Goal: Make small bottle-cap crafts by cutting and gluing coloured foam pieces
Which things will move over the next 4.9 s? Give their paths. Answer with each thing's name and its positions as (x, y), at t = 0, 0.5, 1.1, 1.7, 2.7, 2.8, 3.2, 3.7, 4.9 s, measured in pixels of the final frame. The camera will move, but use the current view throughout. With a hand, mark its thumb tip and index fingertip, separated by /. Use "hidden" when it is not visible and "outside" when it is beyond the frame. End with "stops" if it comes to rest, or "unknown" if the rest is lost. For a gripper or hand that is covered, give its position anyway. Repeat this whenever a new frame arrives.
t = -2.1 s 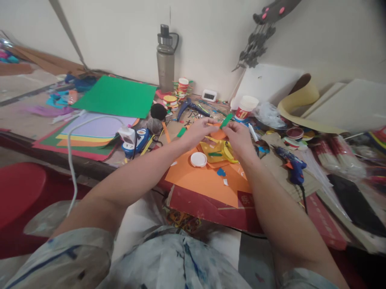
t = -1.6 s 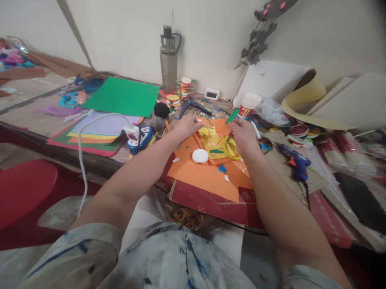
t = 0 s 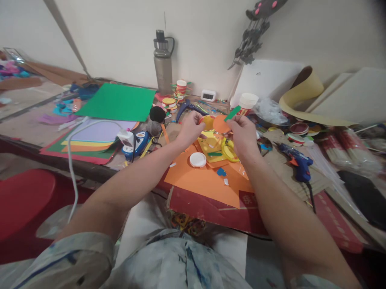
orange foam circle with green stem: (221, 124) (216, 123) (214, 126) (215, 128) (211, 142) stops
blue hot glue gun with orange trigger: (300, 161) (300, 161) (300, 161) (300, 161) (300, 161) (300, 161) (300, 161) (300, 161) (328, 141)
left hand: (203, 126)/(202, 121) (220, 121)/(212, 126) (222, 130)/(217, 130) (218, 130)/(216, 128) (204, 120)/(203, 122) (204, 120)/(204, 121) (204, 118)/(204, 119) (202, 118)/(202, 118) (204, 115)/(206, 114)
right hand: (226, 121)/(230, 122) (218, 119)/(223, 119) (217, 126)/(222, 125) (217, 124)/(220, 124) (213, 137)/(213, 136) (215, 133)/(215, 134) (254, 124)/(252, 123) (243, 146)/(241, 145) (296, 149)/(298, 142)

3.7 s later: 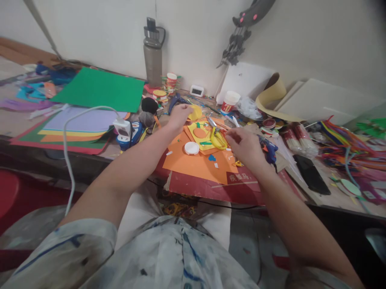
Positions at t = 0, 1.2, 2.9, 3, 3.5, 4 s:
orange foam circle with green stem: (200, 132) (200, 132) (200, 132) (200, 132) (200, 132) (207, 119)
blue hot glue gun with orange trigger: (270, 149) (288, 130) (267, 135) (269, 149) stops
left hand: (194, 110)/(194, 111) (196, 108)/(198, 107) (192, 103)/(193, 106) (192, 104)/(192, 106) (191, 104)/(193, 106) (206, 113)/(206, 117)
right hand: (229, 135)/(227, 135) (267, 138)/(269, 132) (254, 137)/(255, 140) (234, 133)/(235, 135) (202, 133)/(205, 130) (211, 116)/(214, 117)

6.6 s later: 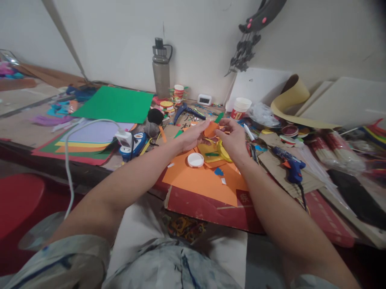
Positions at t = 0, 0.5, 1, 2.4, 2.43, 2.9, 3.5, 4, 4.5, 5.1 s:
orange foam circle with green stem: (211, 129) (210, 131) (211, 141) (209, 143) stops
yellow bottle cap: hidden hidden (195, 120) (207, 129) (206, 129) (204, 123) (200, 120) (204, 122) (203, 120) (205, 124)
blue hot glue gun with orange trigger: (293, 163) (293, 163) (293, 163) (301, 160) (302, 160) (309, 136) (224, 124) (229, 124) (225, 127) (223, 128)
left hand: (213, 119)/(220, 123) (212, 120)/(218, 124) (190, 104)/(201, 116) (207, 117)/(211, 126) (207, 118)/(211, 126) (202, 109)/(210, 120) (193, 111)/(207, 115) (196, 113)/(210, 115) stops
right hand: (216, 131)/(217, 123) (212, 133)/(216, 131) (213, 139)/(216, 130) (289, 164)/(301, 165) (289, 164)/(301, 165) (287, 144)/(301, 140) (221, 137)/(223, 124) (223, 138)/(227, 124) (222, 140)/(225, 127) (220, 141)/(224, 130)

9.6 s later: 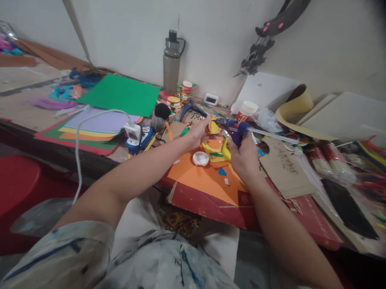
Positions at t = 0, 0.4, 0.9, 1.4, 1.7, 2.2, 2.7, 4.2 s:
orange foam circle with green stem: (214, 144) (214, 144) (214, 144) (214, 144) (214, 144) (214, 144) (214, 144) (234, 126)
yellow bottle cap: (213, 126) (211, 119) (210, 120) (210, 119) (211, 123) (201, 114) (203, 112) (207, 119)
blue hot glue gun with orange trigger: (237, 128) (231, 130) (232, 129) (233, 130) (232, 130) (272, 133) (294, 164) (293, 168)
left hand: (209, 114)/(222, 120) (204, 110)/(216, 113) (206, 110)/(217, 114) (205, 110)/(216, 111) (207, 113)/(219, 116) (194, 105)/(207, 109) (195, 98)/(208, 106) (202, 103)/(214, 114)
right hand: (228, 141)/(232, 131) (225, 144)/(228, 134) (226, 143)/(230, 134) (226, 143)/(230, 134) (225, 143)/(229, 133) (257, 139)/(258, 138) (291, 164)/(295, 169) (237, 126)/(242, 123)

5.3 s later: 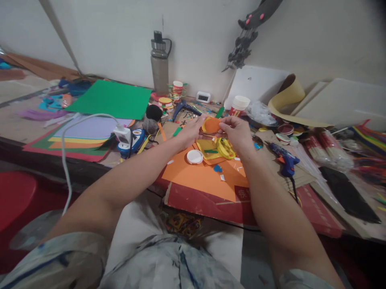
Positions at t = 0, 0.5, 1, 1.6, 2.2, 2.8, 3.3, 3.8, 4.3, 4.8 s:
left hand: (205, 115)/(215, 116) (212, 116)/(218, 123) (219, 125)/(216, 123) (215, 124)/(212, 120) (215, 127)/(212, 122) (213, 124)/(213, 124) (216, 128)/(213, 128) (211, 127)/(210, 126) (211, 127)/(209, 123) (213, 127)/(211, 126)
right hand: (215, 123)/(220, 124) (216, 125)/(219, 123) (215, 126)/(221, 123) (215, 124)/(215, 122) (214, 126)/(217, 124) (218, 125)/(220, 125) (216, 125)/(219, 127) (212, 128)/(214, 128) stops

